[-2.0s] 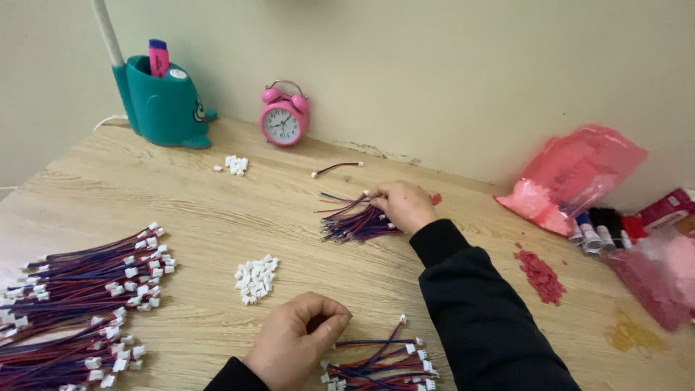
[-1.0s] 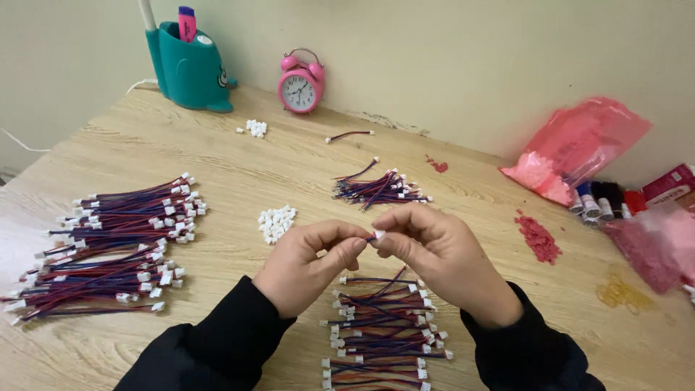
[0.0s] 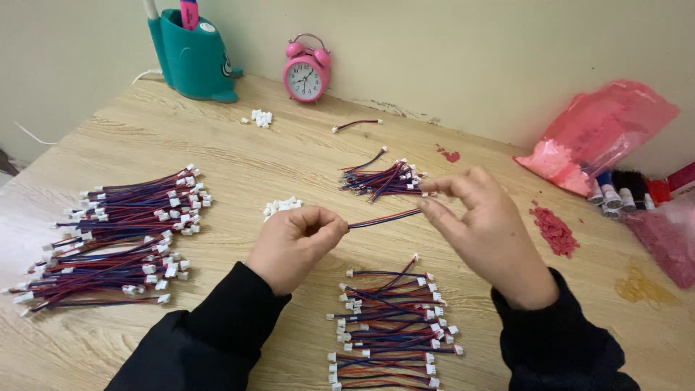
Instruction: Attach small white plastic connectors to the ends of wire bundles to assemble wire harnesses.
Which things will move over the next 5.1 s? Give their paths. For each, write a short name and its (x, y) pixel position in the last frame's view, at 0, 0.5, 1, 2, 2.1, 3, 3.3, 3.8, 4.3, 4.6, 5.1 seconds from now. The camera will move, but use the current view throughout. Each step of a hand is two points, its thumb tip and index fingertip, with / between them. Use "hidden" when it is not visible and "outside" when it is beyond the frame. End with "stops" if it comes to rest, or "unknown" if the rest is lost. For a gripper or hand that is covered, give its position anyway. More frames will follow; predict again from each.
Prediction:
red and blue wire pair: (382, 219) (373, 232) (377, 228) (373, 234) (375, 233) (371, 238) (375, 233) (377, 245) stops
small white plastic connector: hidden hidden hidden hidden hidden hidden (323, 204) (348, 232) (352, 238) stops
left hand: (343, 227)/(340, 241) (356, 233)/(361, 233) (356, 227)/(356, 223) (333, 216)/(333, 198) (279, 181)/(280, 165) (304, 200)/(299, 201) (328, 204)/(328, 195) (341, 233)/(348, 224) (347, 240)/(355, 229) (348, 241)/(352, 225) (347, 240)/(353, 232)
right hand: (424, 204)/(422, 188) (373, 235)/(367, 239) (379, 227)/(374, 233) (372, 225)/(367, 230) (374, 226)/(369, 230) (370, 231)/(367, 234) (373, 227)/(370, 229) (375, 240)/(376, 246) (375, 241)/(372, 248) (375, 239)/(377, 247) (375, 238)/(380, 249)

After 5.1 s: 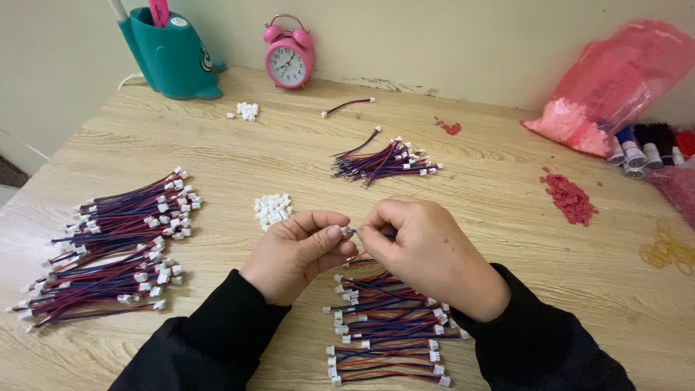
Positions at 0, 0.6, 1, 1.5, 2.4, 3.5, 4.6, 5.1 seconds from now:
red and blue wire pair: (369, 239) (368, 236) (361, 226) (351, 224) (353, 225) (387, 266) (372, 267) (372, 267)
red and blue wire pair: (359, 144) (359, 144) (359, 144) (359, 144) (359, 144) (359, 144) (337, 201) (350, 222)
small white plastic connector: (346, 230) (348, 232) (336, 223) (336, 224) (338, 227) hidden hidden (353, 266)
left hand: (340, 231)/(346, 223) (344, 232)/(348, 225) (330, 220)/(336, 213) (331, 222)/(337, 215) (334, 225)/(340, 219) (359, 255)/(362, 255) (350, 224)/(350, 209) (351, 235)/(367, 234)
right hand: (363, 229)/(369, 240) (356, 229)/(358, 239) (345, 232)/(339, 231) (347, 234)/(354, 238) (358, 222)/(361, 231) (383, 119)/(382, 118) (333, 200)/(325, 199) (352, 224)/(349, 215)

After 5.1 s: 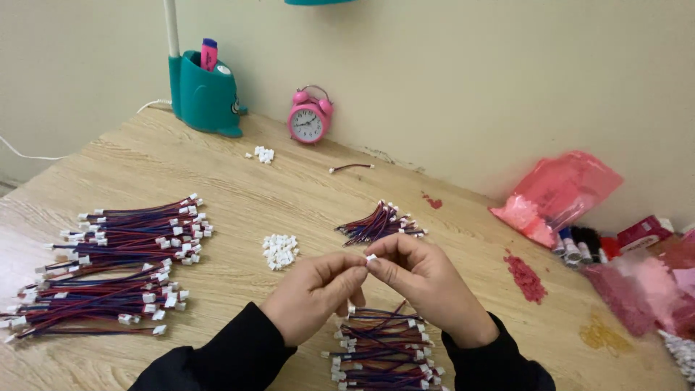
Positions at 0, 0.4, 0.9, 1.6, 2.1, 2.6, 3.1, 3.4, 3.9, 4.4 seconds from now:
left hand: (364, 275)/(375, 276) (359, 268)/(360, 280) (358, 269)/(361, 274) (333, 264)/(335, 270) (333, 252)/(338, 249) (335, 256)/(338, 258) (344, 260)/(347, 262) (269, 215)/(273, 206) (298, 253)/(298, 242) (317, 264)/(313, 247)
right hand: (370, 265)/(365, 257) (360, 263)/(362, 265) (353, 260)/(353, 261) (381, 250)/(380, 232) (367, 257)/(362, 264) (361, 249)/(352, 253) (355, 258)/(350, 263) (363, 254)/(358, 259) stops

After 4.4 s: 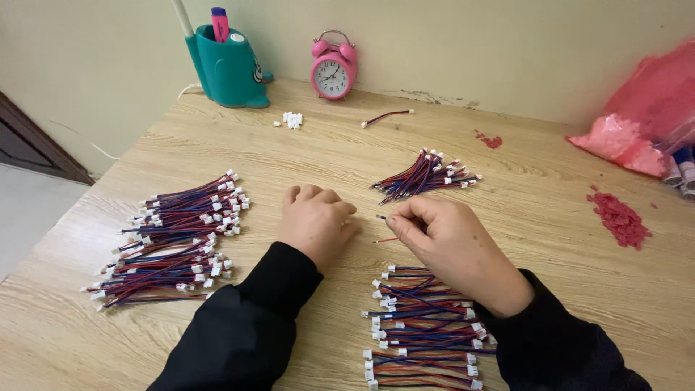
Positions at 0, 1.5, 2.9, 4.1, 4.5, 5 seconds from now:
red and blue wire pair: (392, 228) (392, 239) stops
left hand: (357, 227)/(352, 211) (368, 231)/(372, 221) (365, 231)/(372, 223) (366, 233)/(372, 225) (368, 235)/(373, 227) (372, 236)/(375, 227)
right hand: (391, 220)/(389, 224) (390, 231)/(392, 242) (393, 232)/(395, 245) (391, 235)/(399, 249) (393, 234)/(398, 249) (388, 234)/(390, 246)

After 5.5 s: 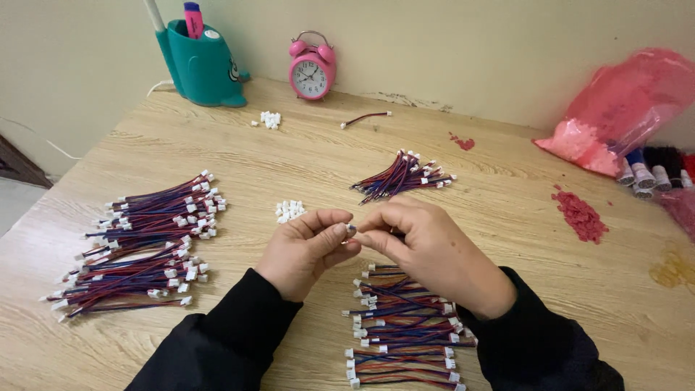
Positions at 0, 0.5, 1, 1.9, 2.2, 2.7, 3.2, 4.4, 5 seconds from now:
red and blue wire pair: (365, 231) (361, 229) (361, 228) (359, 226) (359, 227) (379, 232) (396, 268) stops
red and blue wire pair: hidden hidden hidden hidden hidden hidden (402, 168) (395, 219) (418, 205)
small white plastic connector: (350, 228) (348, 227) (347, 227) (347, 227) (347, 226) (353, 233) (369, 267) stops
left hand: (344, 228)/(348, 219) (341, 226)/(348, 220) (341, 226)/(347, 219) (339, 226)/(348, 219) (339, 225)/(348, 218) (350, 234)/(354, 226) (365, 254)/(370, 250) (404, 233)/(406, 224) (395, 214)/(391, 225)
right hand: (362, 230)/(354, 229) (359, 237)/(367, 239) (364, 227)/(371, 233) (367, 219)/(370, 230) (364, 218)/(369, 232) (390, 205)/(391, 205) (422, 152)/(419, 151) (400, 224)/(398, 217) (439, 198)/(437, 204)

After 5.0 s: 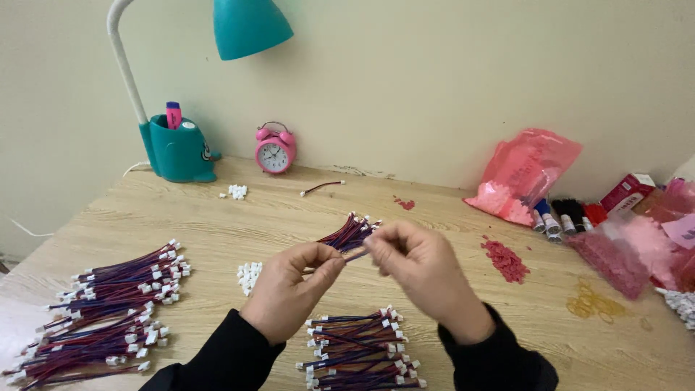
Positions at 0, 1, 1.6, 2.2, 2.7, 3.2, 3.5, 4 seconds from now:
red and blue wire pair: (356, 252) (331, 270) (335, 262) (330, 259) (332, 277) stops
left hand: (340, 261)/(337, 271) (318, 272)/(314, 280) (316, 263)/(321, 260) (315, 263)/(318, 266) (295, 266)/(299, 260) (280, 287)/(281, 277) (287, 276)/(285, 271) (318, 275)/(317, 267)
right hand: (370, 245)/(370, 250) (338, 269)/(346, 275) (341, 261)/(338, 268) (333, 257)/(328, 259) (333, 268)/(330, 272) (334, 272)/(329, 278) stops

